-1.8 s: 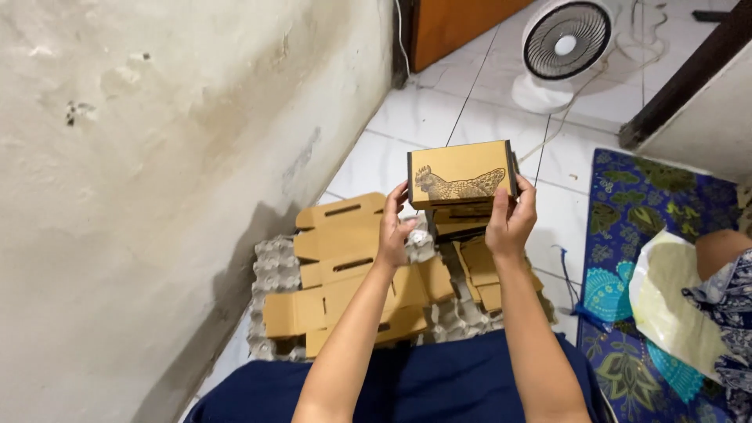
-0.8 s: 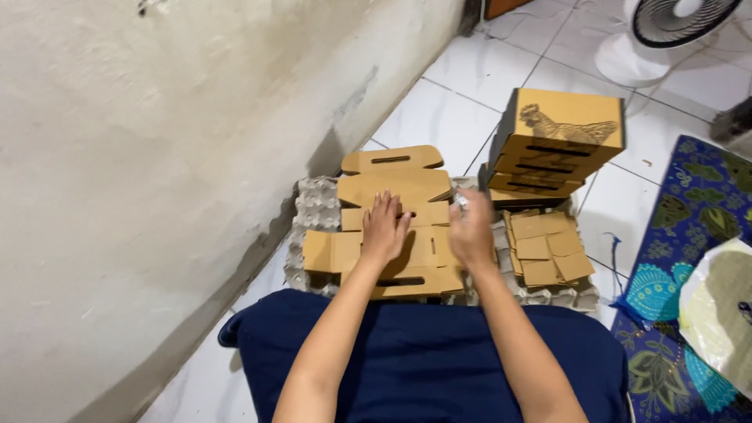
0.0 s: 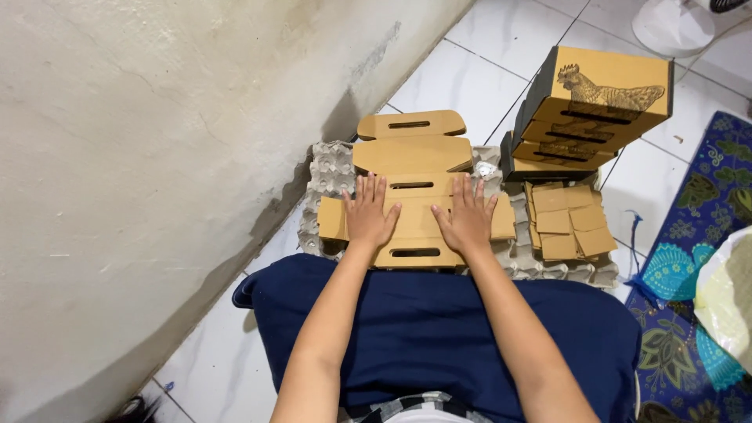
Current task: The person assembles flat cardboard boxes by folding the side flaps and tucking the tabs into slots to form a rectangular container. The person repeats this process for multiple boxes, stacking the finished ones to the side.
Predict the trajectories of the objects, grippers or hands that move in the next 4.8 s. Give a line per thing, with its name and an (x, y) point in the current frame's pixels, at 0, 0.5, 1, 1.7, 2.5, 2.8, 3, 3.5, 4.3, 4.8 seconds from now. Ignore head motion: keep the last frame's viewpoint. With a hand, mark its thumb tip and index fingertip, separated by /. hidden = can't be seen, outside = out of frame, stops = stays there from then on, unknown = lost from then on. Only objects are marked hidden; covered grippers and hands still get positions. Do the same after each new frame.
left hand: (400, 203)/(384, 179) (399, 279)/(406, 214) (390, 273)/(404, 221) (392, 225)/(395, 216) (411, 243)/(398, 223) (381, 236)/(381, 222) (366, 245)/(380, 211) (409, 234)/(414, 200) (418, 228)/(410, 202) (376, 218)/(369, 198)
right hand: (432, 206)/(455, 180) (442, 277)/(439, 223) (448, 277)/(439, 226) (444, 219)/(445, 210) (426, 236)/(445, 219) (446, 238)/(448, 218) (464, 229)/(457, 205) (406, 241)/(409, 211) (419, 236)/(431, 207) (421, 235)/(430, 208)

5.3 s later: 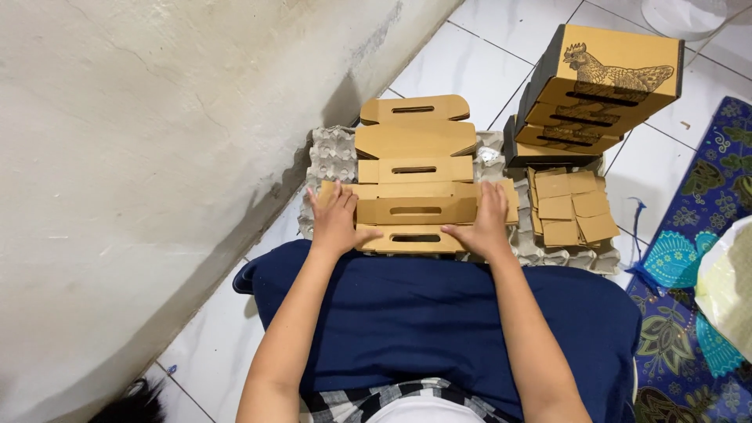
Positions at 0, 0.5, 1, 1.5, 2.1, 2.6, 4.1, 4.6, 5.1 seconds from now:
left hand: (384, 234)/(357, 197) (360, 218)/(364, 216) (363, 186)/(343, 181) (364, 190)/(346, 183) (425, 208)/(421, 184) (379, 207)/(377, 184) (390, 210)/(385, 185) (369, 197)/(348, 177) (414, 207)/(411, 184)
right hand: (443, 235)/(483, 184) (469, 219)/(484, 221) (458, 168)/(484, 149) (451, 177)/(474, 164) (436, 183)/(456, 156) (416, 207)/(431, 181) (394, 215)/(403, 189) (409, 213)/(427, 186) (420, 210)/(429, 186)

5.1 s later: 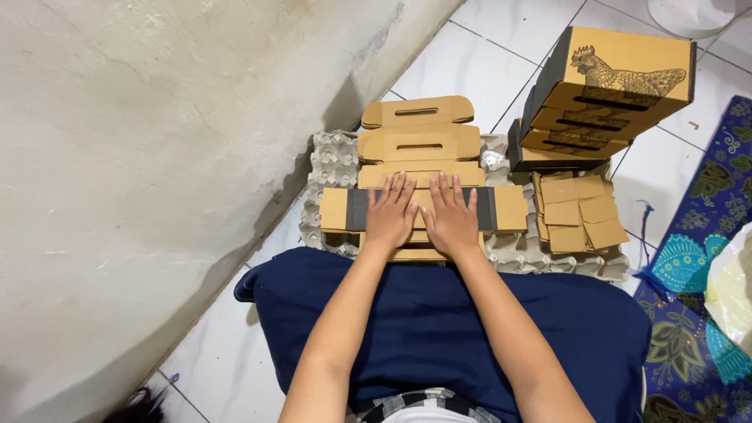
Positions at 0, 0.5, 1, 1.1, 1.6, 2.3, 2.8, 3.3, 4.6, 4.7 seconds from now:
flat die-cut cardboard box blank: (419, 176) (420, 176) (421, 176) (421, 177) (421, 176) (418, 179) (418, 183) (417, 184) (422, 201) (421, 201)
left hand: (416, 204)/(414, 180) (399, 202)/(393, 176) (400, 204)/(394, 177) (399, 208)/(395, 180) (399, 221)/(367, 172) (340, 199)/(346, 198) (363, 205)/(369, 192) (424, 215)/(414, 186) (442, 214)/(436, 215) (437, 194)/(437, 177)
right hand: (423, 207)/(431, 182) (468, 203)/(488, 183) (405, 213)/(416, 187) (411, 211)/(425, 186) (448, 212)/(480, 181) (499, 200)/(498, 198) (488, 214)/(478, 205) (441, 165)/(469, 129) (477, 193)/(466, 193) (473, 197)/(466, 195)

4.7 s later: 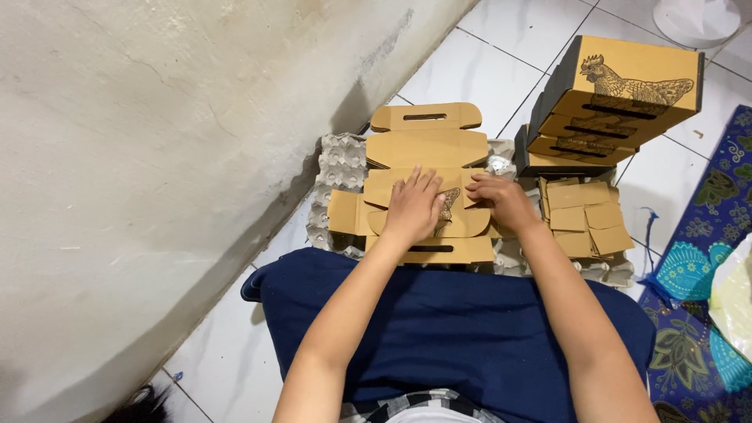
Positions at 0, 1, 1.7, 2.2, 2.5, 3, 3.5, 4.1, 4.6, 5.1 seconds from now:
flat die-cut cardboard box blank: (425, 203) (420, 203) (423, 206) (426, 205) (426, 203) (425, 199) (426, 194) (428, 189) (431, 175) (428, 217)
left hand: (442, 196)/(443, 179) (387, 190)/(368, 174) (418, 193)/(408, 173) (403, 232)/(365, 170) (398, 243)/(378, 165) (394, 202)/(381, 158) (396, 146)/(381, 146) (390, 137)/(378, 142) (379, 107)/(366, 111) (396, 177)/(382, 171)
right hand: (478, 200)/(470, 198) (429, 190)/(439, 168) (432, 193)/(439, 171) (465, 187)/(495, 165) (455, 238)/(479, 174) (455, 206)/(467, 163) (459, 158)/(474, 155) (460, 170)/(483, 162) (477, 179)/(481, 172) (445, 181)/(472, 163)

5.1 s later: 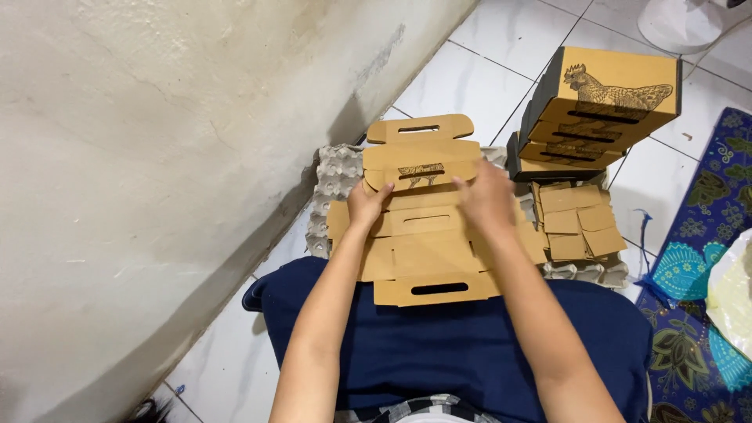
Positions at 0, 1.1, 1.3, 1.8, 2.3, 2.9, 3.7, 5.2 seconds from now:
flat die-cut cardboard box blank: (425, 223) (429, 227) (430, 228) (428, 227) (426, 228) (425, 228) (420, 223) (386, 201)
left hand: (393, 185)/(379, 179) (411, 191)/(391, 174) (436, 192)/(410, 169) (399, 196)/(367, 176) (415, 198)/(413, 178) (415, 198)/(392, 172) (380, 173)/(375, 169) (445, 254)/(444, 201)
right hand: (441, 188)/(466, 170) (445, 182)/(470, 168) (446, 184)/(474, 169) (445, 184)/(473, 169) (398, 204)/(409, 167) (427, 186)/(453, 166) (496, 206)/(506, 193) (459, 248)/(457, 214)

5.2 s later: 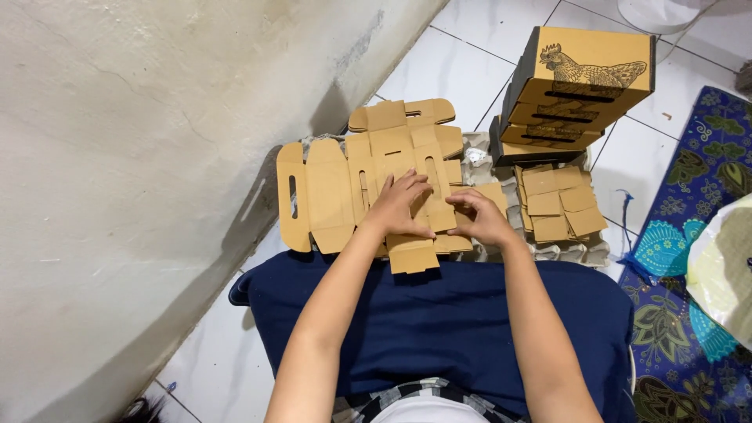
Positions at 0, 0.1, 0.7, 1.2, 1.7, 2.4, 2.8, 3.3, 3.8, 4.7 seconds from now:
flat die-cut cardboard box blank: (374, 190) (374, 188) (372, 192) (372, 193) (374, 201) (373, 206) (372, 207) (369, 203) (371, 196) (371, 185)
left hand: (434, 241)/(432, 188) (434, 237)/(431, 187) (431, 203)/(430, 197) (429, 215)/(431, 199) (438, 234)/(431, 185) (445, 233)/(421, 170) (448, 228)/(421, 174) (441, 214)/(416, 165) (419, 191)/(408, 173) (394, 204)/(380, 185)
right hand: (448, 236)/(445, 201) (446, 233)/(447, 200) (442, 203)/(444, 196) (445, 215)/(445, 198) (453, 167)/(456, 150) (423, 169)/(435, 161) (441, 167)/(440, 163) (449, 171)/(448, 155) (440, 262)/(419, 224) (411, 187)/(421, 184)

